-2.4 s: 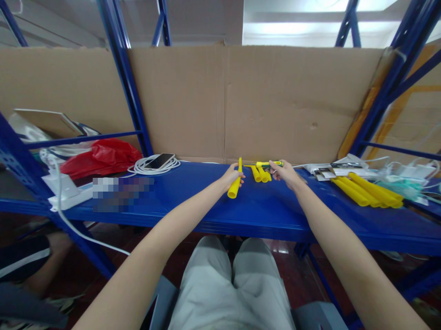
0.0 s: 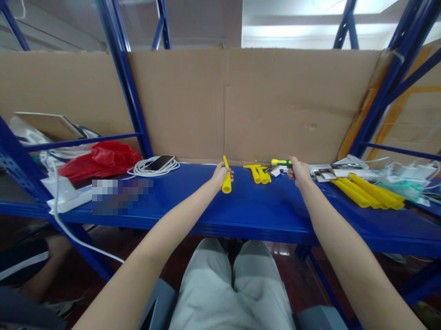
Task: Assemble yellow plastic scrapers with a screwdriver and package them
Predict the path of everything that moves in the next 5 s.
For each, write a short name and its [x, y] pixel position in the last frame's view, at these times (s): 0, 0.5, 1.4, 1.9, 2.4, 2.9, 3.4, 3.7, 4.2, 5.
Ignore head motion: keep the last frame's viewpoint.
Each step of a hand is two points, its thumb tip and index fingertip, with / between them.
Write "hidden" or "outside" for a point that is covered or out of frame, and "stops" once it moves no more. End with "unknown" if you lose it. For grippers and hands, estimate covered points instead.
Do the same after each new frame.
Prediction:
yellow plastic scraper: [227, 179] [231, 183] [235, 187] stops
green and yellow screwdriver: [279, 162] [267, 177] [261, 186] stops
black and white packaging card: [278, 171] [278, 171] [278, 171] [275, 168] [271, 167] [275, 163] [244, 156] [239, 156] [234, 158] [252, 156]
left hand: [233, 170]/[228, 161] [237, 179]/[232, 167] [235, 177]/[239, 170] [228, 174]/[235, 173] [230, 174]/[237, 173] [229, 173]/[236, 173] [240, 168]/[244, 164] [230, 162]/[234, 163] [225, 162]/[228, 162] [242, 178]/[232, 175]
right hand: [288, 156]/[292, 162] [268, 169]/[272, 174] [272, 176]/[275, 181] [282, 171]/[282, 169] [270, 175]/[275, 171] [271, 166]/[277, 162] [241, 166]/[245, 159] [235, 171]/[232, 162] [244, 161]/[246, 166] [257, 156]/[258, 160]

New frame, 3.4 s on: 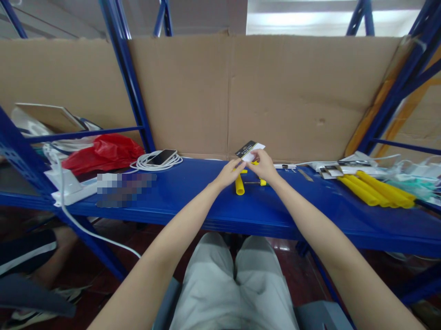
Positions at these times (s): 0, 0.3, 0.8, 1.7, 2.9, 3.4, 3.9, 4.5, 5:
yellow plastic scraper: [239, 182] [239, 182] [239, 182] [240, 182] [222, 166] hidden hidden [253, 176] [256, 179]
black and white packaging card: [250, 151] [244, 150] [240, 153] [257, 151] [244, 162] [237, 162] [239, 159] [242, 157] [244, 157]
left hand: [244, 164]/[248, 159] [234, 158]/[238, 158] [229, 157]/[232, 157] [245, 174]/[236, 171] [217, 163]/[213, 162] unknown
right hand: [245, 162]/[249, 154] [239, 167]/[236, 158] [248, 157]/[250, 161] [261, 152]/[262, 156] [253, 154]/[259, 161] [249, 161]/[250, 165] [251, 160]/[250, 163] [254, 159]/[252, 161] [256, 160]/[254, 162]

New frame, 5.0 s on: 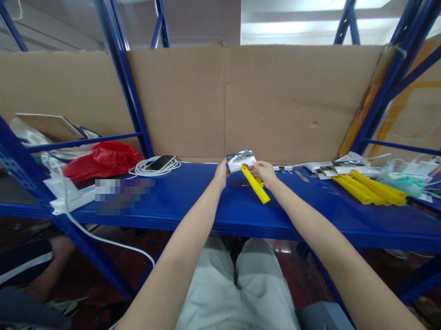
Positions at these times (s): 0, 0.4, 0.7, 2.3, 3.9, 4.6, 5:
yellow plastic scraper: [253, 182] [255, 181] [257, 182] [262, 155] hidden [362, 180] [362, 180]
black and white packaging card: [240, 160] [242, 160] [241, 163] [256, 148] hidden [340, 164] [340, 164]
yellow plastic scraper: [257, 173] [257, 173] [257, 173] [257, 173] [257, 173] [257, 173] [248, 174]
left hand: [227, 155]/[234, 160] [233, 155]/[234, 159] [236, 160]/[234, 163] [228, 164]/[229, 163] [233, 169]/[237, 167] stops
right hand: [253, 163]/[251, 165] [253, 164]/[252, 165] [252, 164]/[252, 161] [267, 162]/[257, 160] unknown

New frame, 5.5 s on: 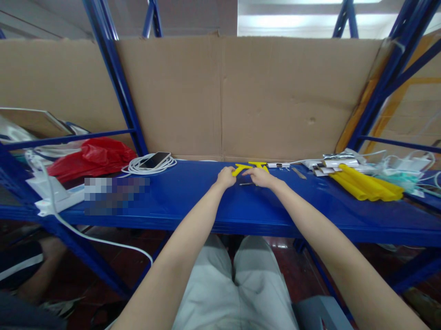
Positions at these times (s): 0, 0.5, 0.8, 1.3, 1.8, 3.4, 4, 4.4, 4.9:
yellow plastic scraper: [238, 171] [237, 173] [239, 172] [240, 167] [231, 175] [230, 181] stops
left hand: [236, 177]/[238, 172] [231, 180]/[232, 173] [232, 176]/[236, 169] [232, 175]/[236, 167] [235, 175]/[238, 169] [244, 180]/[244, 175] stops
right hand: [251, 175]/[239, 175] [263, 170]/[255, 169] [265, 168]/[257, 165] [263, 165]/[257, 161] [255, 169]/[247, 164] [292, 170]/[302, 168] [292, 170]/[305, 171] [288, 168]/[302, 169] [292, 172]/[303, 172]

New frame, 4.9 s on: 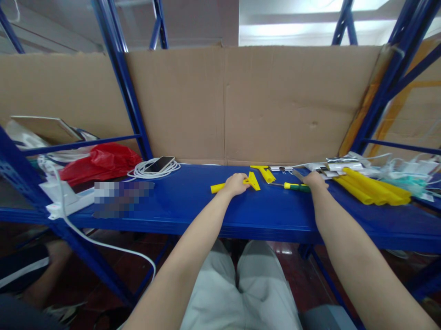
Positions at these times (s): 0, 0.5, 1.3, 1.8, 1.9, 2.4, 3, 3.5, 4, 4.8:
thin metal scraper blade: [298, 174] [298, 174] [249, 169] [252, 169] [252, 170] [254, 175] [257, 175] [257, 172] [256, 174] [254, 179]
left hand: [249, 185]/[248, 180] [248, 185]/[248, 180] [249, 185]/[249, 173] [248, 184]/[251, 171] [249, 185]/[252, 172] [250, 185]/[253, 176] [250, 182]/[252, 170] [250, 180]/[257, 172] [249, 180]/[254, 172] [249, 184]/[253, 178]
right hand: [296, 176]/[307, 176] [300, 173]/[305, 171] [258, 175]/[259, 176] [255, 179]/[257, 181] [255, 178]/[257, 181] [256, 180]/[260, 183] [252, 180]/[259, 183] [254, 175]/[260, 179] [263, 168]/[265, 173] [280, 175]/[280, 174]

